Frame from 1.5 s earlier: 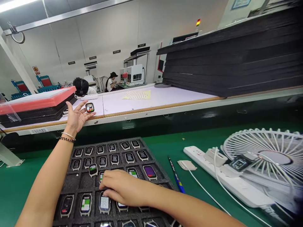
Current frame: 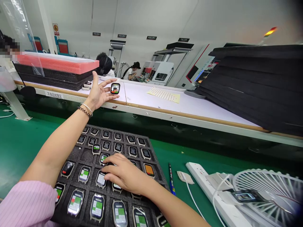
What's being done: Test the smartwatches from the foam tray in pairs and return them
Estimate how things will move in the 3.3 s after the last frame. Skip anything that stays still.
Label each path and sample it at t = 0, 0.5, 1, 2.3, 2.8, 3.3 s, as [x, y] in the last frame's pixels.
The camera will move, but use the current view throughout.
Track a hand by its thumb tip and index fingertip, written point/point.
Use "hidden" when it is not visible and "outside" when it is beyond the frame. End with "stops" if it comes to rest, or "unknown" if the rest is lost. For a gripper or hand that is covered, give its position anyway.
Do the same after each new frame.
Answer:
square smartwatch with lit screen: [115, 88] [123, 75] [117, 71] [72, 70] [65, 70] [74, 71]
left hand: [91, 72]/[117, 79] [92, 48]/[124, 61] [83, 41]/[118, 56] [26, 44]/[69, 56] [14, 49]/[58, 56] [34, 47]/[70, 59]
right hand: [102, 178]/[102, 173] [101, 180]/[101, 173] [99, 185]/[100, 176] [100, 184]/[101, 181] stops

